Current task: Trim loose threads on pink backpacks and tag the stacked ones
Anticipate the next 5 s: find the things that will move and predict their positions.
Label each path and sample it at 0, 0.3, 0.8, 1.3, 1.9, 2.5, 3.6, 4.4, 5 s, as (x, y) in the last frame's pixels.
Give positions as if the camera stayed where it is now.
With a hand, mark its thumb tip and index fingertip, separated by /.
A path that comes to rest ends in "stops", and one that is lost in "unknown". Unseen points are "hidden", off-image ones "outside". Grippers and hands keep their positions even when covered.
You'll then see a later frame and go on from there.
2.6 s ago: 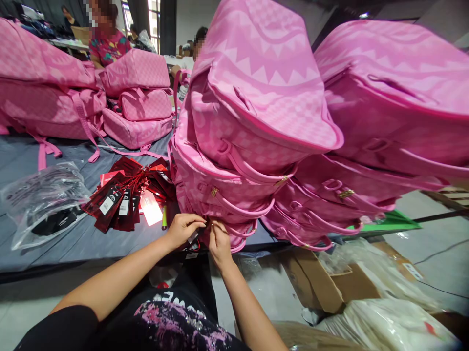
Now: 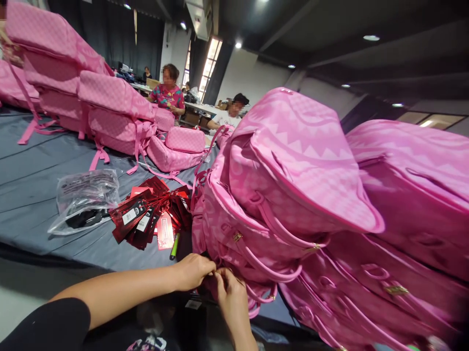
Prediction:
left hand: (209, 273)/(212, 273) (212, 271)/(212, 273) (209, 272)/(213, 276) (212, 263)/(214, 265) (216, 271)/(217, 274) (215, 271)/(214, 272) (211, 274)/(211, 274) (207, 269)/(211, 275) (210, 269)/(209, 273)

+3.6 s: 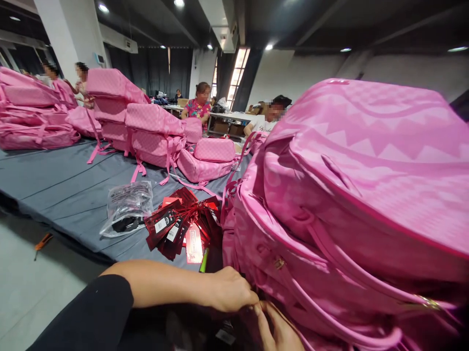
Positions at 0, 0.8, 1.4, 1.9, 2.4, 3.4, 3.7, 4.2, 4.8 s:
black hang tag with white barcode label: hidden (236, 311) (242, 318) (239, 314) (243, 319) (239, 320) (239, 320) hidden hidden
left hand: (246, 307)/(246, 307) (240, 300)/(246, 309) (244, 301)/(243, 305) (248, 302)/(254, 304) (248, 301)/(250, 306) (247, 306)/(246, 307) (246, 308)/(244, 307) (246, 313)/(245, 315) (248, 313)/(250, 313)

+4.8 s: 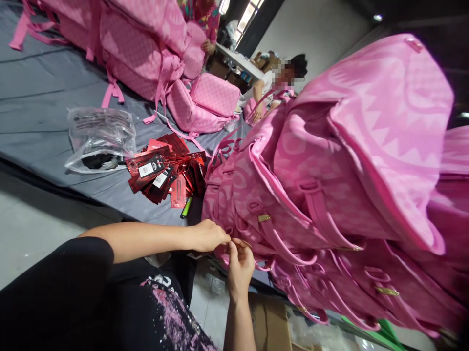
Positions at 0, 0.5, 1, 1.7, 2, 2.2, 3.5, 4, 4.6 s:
black hang tag with white barcode label: hidden hidden hidden (224, 243) (209, 245) (203, 246) stops
black hang tag with white barcode label: (149, 168) (149, 168) (149, 168) (149, 168) (148, 167) (148, 168) (149, 157) (170, 182) (196, 205)
left hand: (224, 243)/(224, 242) (225, 242)/(224, 239) (226, 242)/(225, 240) (225, 236)/(230, 231) (178, 162)/(175, 163) (177, 162)/(176, 164) (179, 169)/(175, 167) (174, 175)/(174, 177) (203, 195)/(211, 196)
right hand: (231, 241)/(233, 239) (232, 240)/(236, 241) (233, 240)/(237, 241) (237, 241)/(237, 241) (223, 232)/(220, 224) (203, 213)/(198, 210) (192, 152)/(192, 154) (208, 164)/(193, 168) (256, 220)/(259, 208)

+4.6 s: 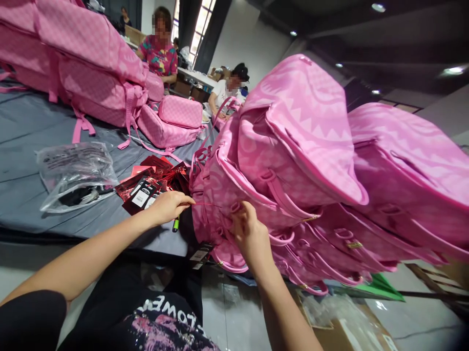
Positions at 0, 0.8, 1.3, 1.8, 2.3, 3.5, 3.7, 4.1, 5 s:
black hang tag with white barcode label: (183, 216) (215, 225) (226, 222) (231, 214) (238, 220) (232, 227) (232, 228) stops
left hand: (188, 205)/(195, 204) (221, 219)/(228, 208) (218, 208)/(219, 208) (224, 204)/(231, 206) (236, 214)/(236, 215) (229, 220)/(230, 221) (229, 221)/(227, 221) (227, 221)/(228, 223) (232, 222)/(234, 222)
right hand: (237, 216)/(237, 205) (262, 216)/(256, 210) (251, 213)/(245, 203) (249, 213)/(242, 217) (252, 215)/(247, 219) (241, 222)/(237, 227) (240, 222)/(237, 227) (240, 222)/(236, 227) (242, 220)/(242, 217)

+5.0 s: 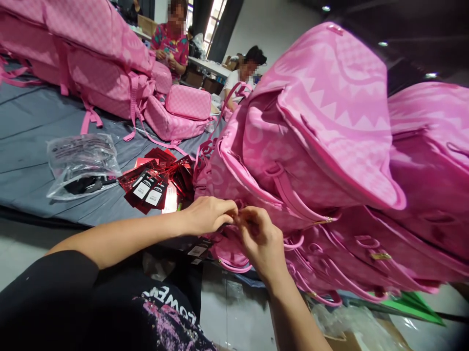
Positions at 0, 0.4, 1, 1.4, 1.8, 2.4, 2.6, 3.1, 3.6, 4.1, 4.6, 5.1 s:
black hang tag with white barcode label: (222, 227) (224, 228) (230, 224) (228, 218) (224, 218) (227, 220) (228, 220) (223, 223) (225, 221) (227, 219) (234, 219) (232, 221)
left hand: (229, 218)/(232, 219) (230, 219)/(231, 222) (238, 217)/(244, 217) (242, 206)/(244, 208) (237, 203)/(232, 212) (232, 211)/(232, 213) (234, 213)/(234, 218) (234, 216)/(233, 221) (232, 211)/(233, 214) (245, 209)/(246, 212) (243, 211)/(244, 216) (245, 215)/(242, 219)
right hand: (239, 218)/(240, 215) (244, 218)/(244, 217) (253, 212)/(255, 213) (253, 211)/(250, 211) (246, 211)/(241, 213) (244, 213)/(240, 216) (244, 214)/(241, 218) (242, 215)/(240, 220) (243, 214)/(241, 217) (256, 213)/(254, 218) (247, 215)/(248, 218) (254, 217)/(256, 214)

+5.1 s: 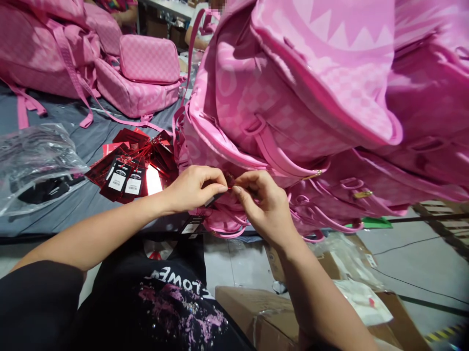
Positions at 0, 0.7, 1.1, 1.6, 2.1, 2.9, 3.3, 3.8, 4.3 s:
left hand: (226, 188)/(224, 193) (229, 183)/(217, 196) (228, 189)/(222, 190) (236, 182)/(225, 187) (225, 177)/(220, 180) (231, 185)/(223, 185) (228, 182)/(218, 185) (231, 185)/(224, 187) (223, 186)/(221, 187)
right hand: (235, 188)/(238, 184) (235, 189)/(229, 193) (236, 191)/(231, 196) (240, 186)/(237, 192) (237, 183)/(232, 187) (235, 184)/(229, 187) stops

